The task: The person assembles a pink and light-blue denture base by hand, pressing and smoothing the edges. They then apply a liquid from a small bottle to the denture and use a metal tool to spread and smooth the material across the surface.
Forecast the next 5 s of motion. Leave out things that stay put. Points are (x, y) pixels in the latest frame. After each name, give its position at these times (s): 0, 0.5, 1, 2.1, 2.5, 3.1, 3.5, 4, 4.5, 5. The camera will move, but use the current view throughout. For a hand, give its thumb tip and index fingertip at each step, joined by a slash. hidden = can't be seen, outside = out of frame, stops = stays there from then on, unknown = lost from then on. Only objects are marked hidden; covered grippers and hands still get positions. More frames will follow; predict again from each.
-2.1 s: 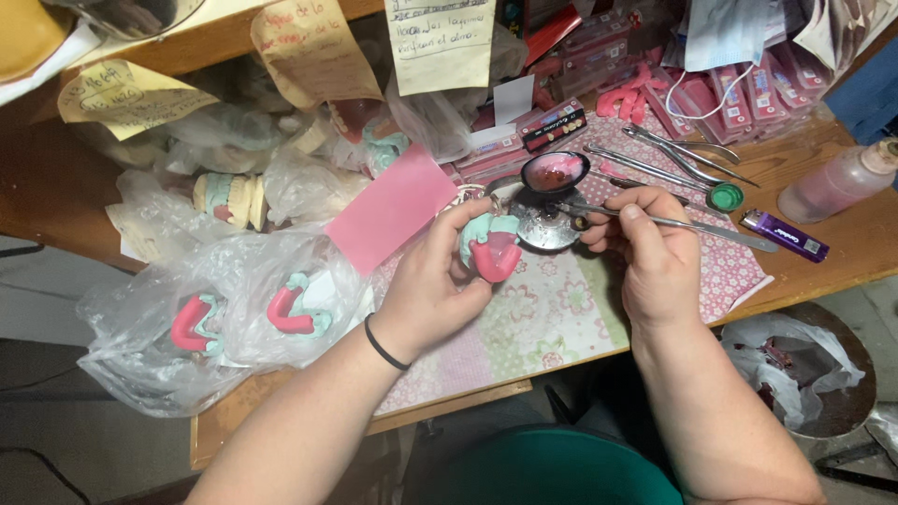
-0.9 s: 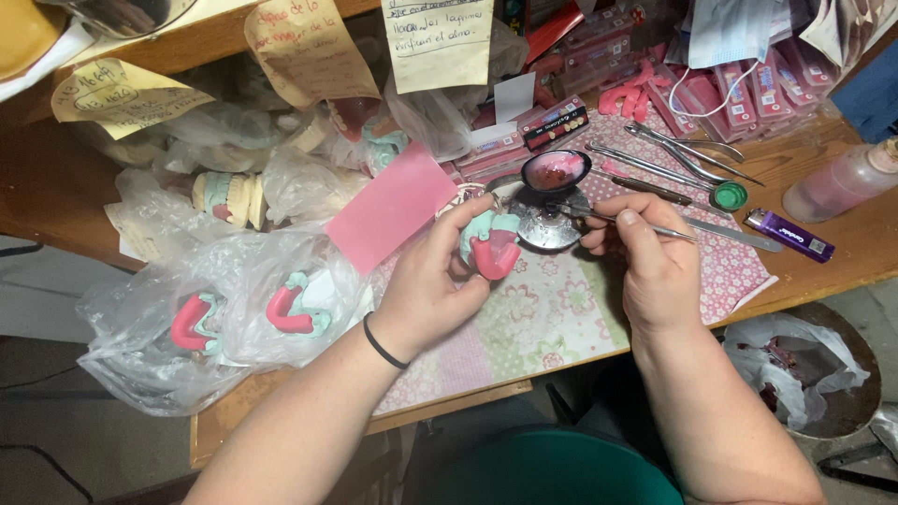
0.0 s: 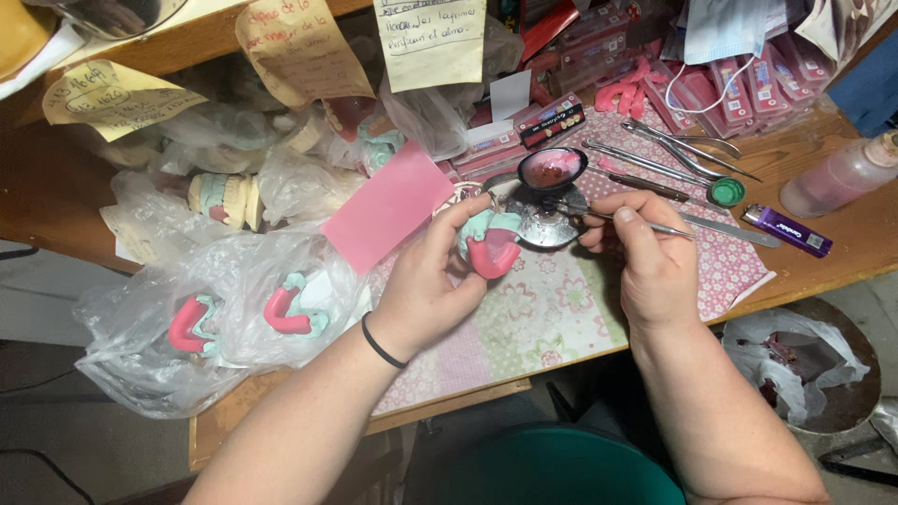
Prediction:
metal wax spatula: (623, 220) (625, 221) (626, 219) (584, 285) (579, 280) (579, 284) (578, 281) (580, 288) (570, 293) (574, 285)
right hand: (620, 210)/(600, 206) (619, 211)/(599, 206) (620, 211)/(601, 206) (573, 288)/(550, 277) (577, 285)/(553, 274) (572, 289)/(547, 281) (571, 285)/(548, 276) (573, 293)/(548, 284) (563, 300)/(538, 290) (571, 291)/(546, 280)

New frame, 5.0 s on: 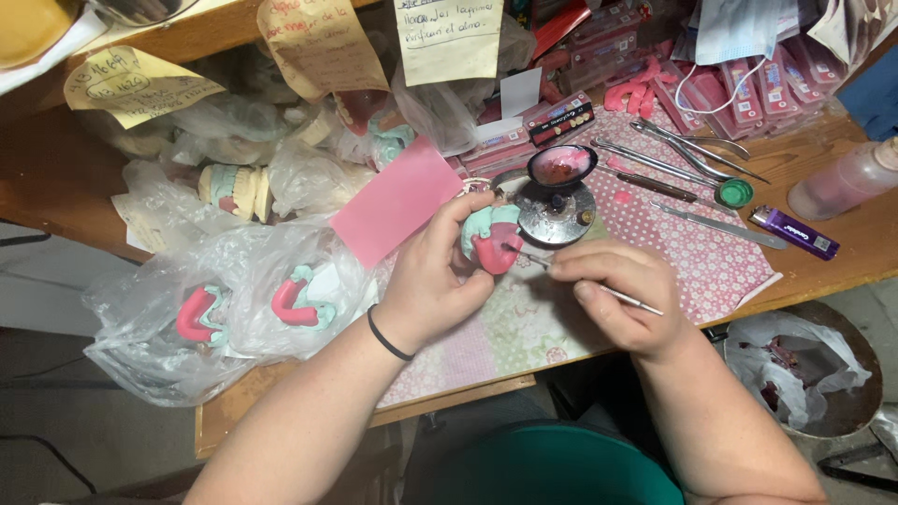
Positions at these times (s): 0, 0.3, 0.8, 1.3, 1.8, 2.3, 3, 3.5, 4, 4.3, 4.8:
pink wax denture base on light-blue cast: (491, 238) (483, 234) (484, 231) (486, 237) (481, 236) (479, 236) (477, 218) (476, 227) (480, 231) stops
metal wax spatula: (582, 281) (637, 194) (644, 220) (574, 283) (565, 295) (562, 294) (621, 221) (625, 222) stops
left hand: (482, 277)/(488, 201) (485, 272)/(467, 204) (485, 268)/(478, 202) (480, 264)/(485, 211) (482, 260)/(476, 215) (477, 262)/(468, 217) (490, 253)/(470, 169) (496, 258)/(472, 180) (484, 263)/(476, 180) (483, 262)/(481, 182) (482, 266)/(483, 182)
right hand: (580, 286)/(555, 275) (640, 187)/(630, 183) (654, 216)/(630, 207) (574, 293)/(558, 279) (568, 310)/(547, 290) (565, 308)/(544, 290) (621, 214)/(605, 206) (621, 219)/(608, 209) stops

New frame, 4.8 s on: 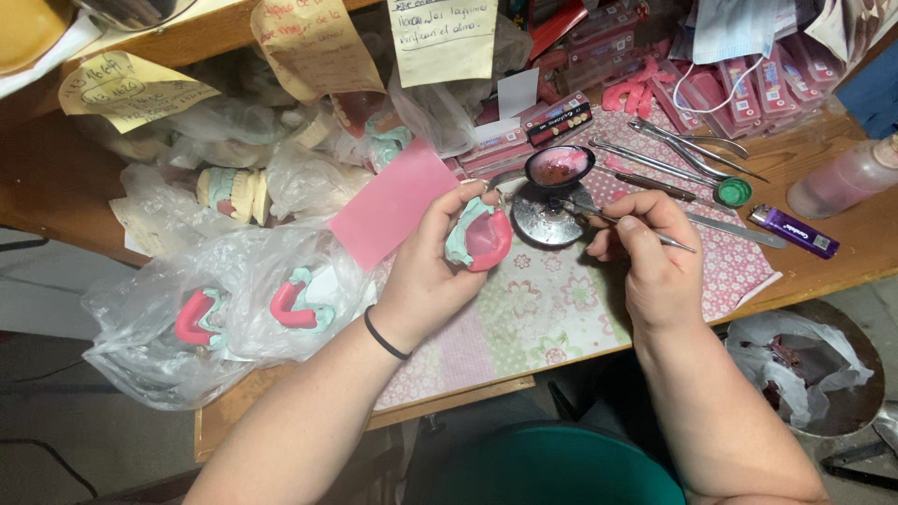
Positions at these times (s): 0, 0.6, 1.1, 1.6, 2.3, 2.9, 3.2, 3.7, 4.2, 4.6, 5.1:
metal wax spatula: (629, 226) (632, 240) (581, 272) (577, 280) (575, 278) (568, 288) (567, 284) (574, 262) (630, 211) (640, 228) (621, 241)
left hand: (479, 268)/(479, 185) (479, 267)/(480, 187) (495, 261)/(489, 199) (496, 262)/(488, 203) (495, 260)/(484, 198) (488, 264)/(485, 197) (486, 263)/(484, 195) (481, 270)/(486, 197) (473, 273)/(468, 200) (478, 284)/(481, 207) (476, 277)/(488, 211)
right hand: (622, 220)/(610, 211) (620, 237)/(606, 229) (583, 283)/(560, 269) (579, 286)/(556, 278) (574, 287)/(554, 277) (572, 300)/(550, 283) (570, 291)/(550, 280) (575, 278)/(558, 261) (622, 221)/(623, 210) (628, 230)/(626, 220) (615, 236)/(607, 229)

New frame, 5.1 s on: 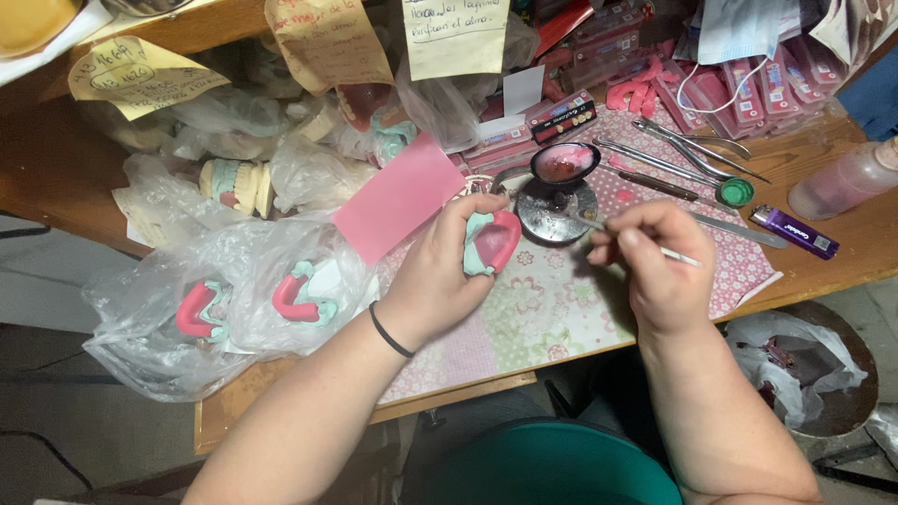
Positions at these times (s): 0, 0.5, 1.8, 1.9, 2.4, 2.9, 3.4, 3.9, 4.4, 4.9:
metal wax spatula: (627, 237) (577, 281) (608, 252) (588, 256) (621, 250) (641, 199) (586, 267) (633, 233) (623, 217) (629, 220)
left hand: (481, 272)/(496, 206) (488, 267)/(494, 210) (485, 268)/(493, 204) (483, 267)/(494, 206) (482, 269)/(492, 201) (500, 270)/(490, 205) (488, 270)/(492, 204) (486, 271)/(488, 202) (499, 271)/(494, 195) (499, 271)/(493, 197)
right hand: (622, 232)/(613, 225) (577, 286)/(557, 276) (598, 253)/(582, 247) (584, 262)/(573, 252) (615, 246)/(593, 238) (650, 190)/(634, 187) (588, 271)/(571, 263) (633, 226)/(604, 225) (621, 208)/(608, 204) (626, 209)/(613, 204)

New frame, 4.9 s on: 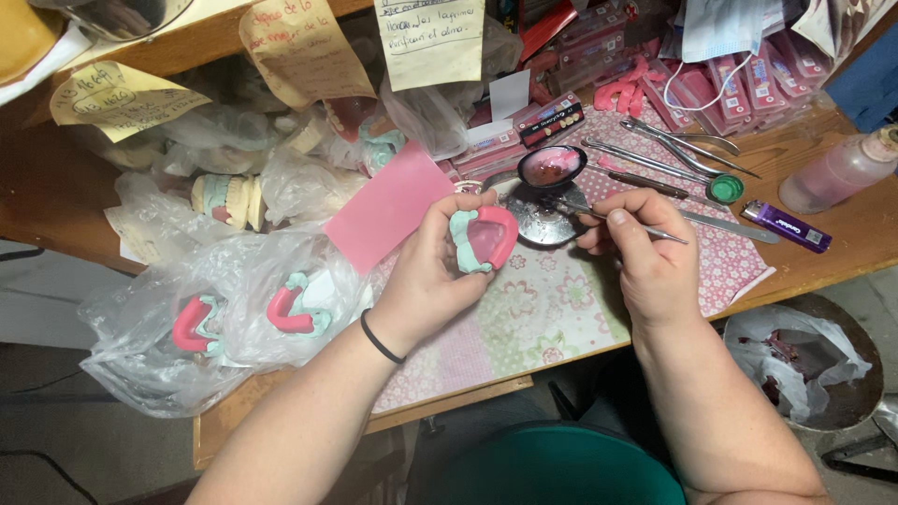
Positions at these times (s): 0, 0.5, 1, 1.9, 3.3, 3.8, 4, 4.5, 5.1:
pink wax denture base on light-blue cast: (483, 238) (485, 240) (485, 241) (495, 251) (493, 251) (492, 250) (491, 249) (491, 249) (495, 258)
metal wax spatula: (617, 222) (618, 221) (621, 223) (592, 261) (590, 258) (590, 259) (589, 261) (581, 270) (589, 249)
left hand: (488, 278)/(480, 204) (489, 277)/(484, 206) (487, 279)/(484, 207) (482, 290)/(488, 219) (480, 289)/(489, 219) (479, 290)/(488, 218) (478, 289)/(487, 218) (479, 288)/(487, 216) (482, 296)/(495, 220)
right hand: (613, 211)/(601, 206) (614, 213)/(603, 207) (615, 213)/(604, 209) (586, 270)/(579, 260) (590, 259)/(579, 257) (589, 262)/(577, 258) (583, 265)/(575, 263) (571, 275)/(567, 270) (588, 257)/(591, 248)

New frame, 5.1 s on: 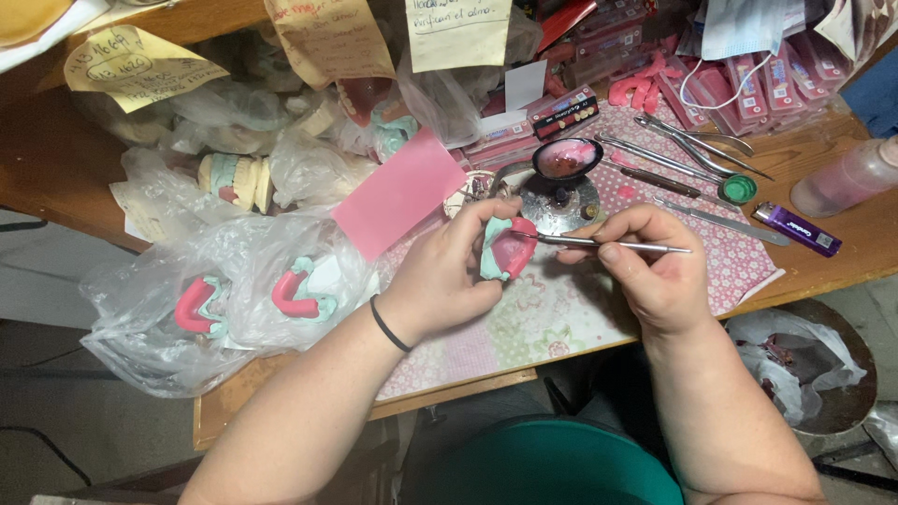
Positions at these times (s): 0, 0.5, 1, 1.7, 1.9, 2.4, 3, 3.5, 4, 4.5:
pink wax denture base on light-blue cast: (508, 248) (503, 240) (498, 231) (503, 235) (503, 234) (502, 235) (500, 233) (495, 223) stops
metal wax spatula: (603, 243) (605, 244) (645, 187) (600, 252) (597, 255) (592, 270) (603, 264) (623, 217) (633, 217) (634, 217)
left hand: (493, 286)/(509, 210) (487, 281)/(501, 207) (501, 268)/(494, 202) (500, 274)/(496, 201) (498, 273)/(497, 203) (498, 270)/(497, 203) (494, 270)/(494, 200) (499, 263)/(491, 189) stops
right hand: (602, 251)/(605, 242) (610, 246)/(605, 244) (654, 177)/(650, 182) (601, 253)/(596, 253) (592, 259)/(586, 255) (588, 275)/(583, 271) (594, 267)/(589, 262) (619, 213)/(610, 210) (623, 209)/(616, 203) (626, 209)/(620, 205)

